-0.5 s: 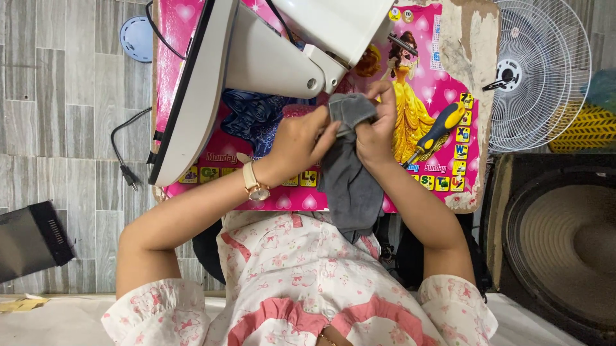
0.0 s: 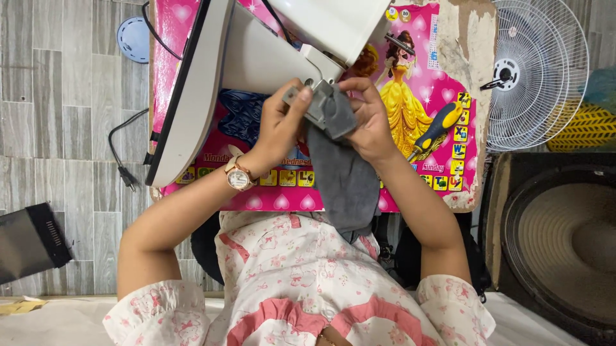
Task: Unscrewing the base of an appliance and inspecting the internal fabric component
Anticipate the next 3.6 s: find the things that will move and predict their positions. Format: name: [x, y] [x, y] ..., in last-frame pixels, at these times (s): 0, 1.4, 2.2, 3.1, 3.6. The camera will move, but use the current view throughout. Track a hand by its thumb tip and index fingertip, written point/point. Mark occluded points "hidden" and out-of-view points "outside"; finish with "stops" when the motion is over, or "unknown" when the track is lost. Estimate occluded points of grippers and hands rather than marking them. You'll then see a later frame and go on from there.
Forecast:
gray metal bracket: [315, 103] hidden hidden [325, 131] [321, 103]
left hand: [304, 90]/[309, 111] [315, 104]/[329, 93] [314, 109]/[328, 96] [305, 101]/[343, 111] [316, 93]/[327, 93]
right hand: [330, 127]/[347, 86] [311, 140]/[315, 94] [319, 137]/[311, 99] [360, 104]/[340, 95] [336, 102]/[337, 79]

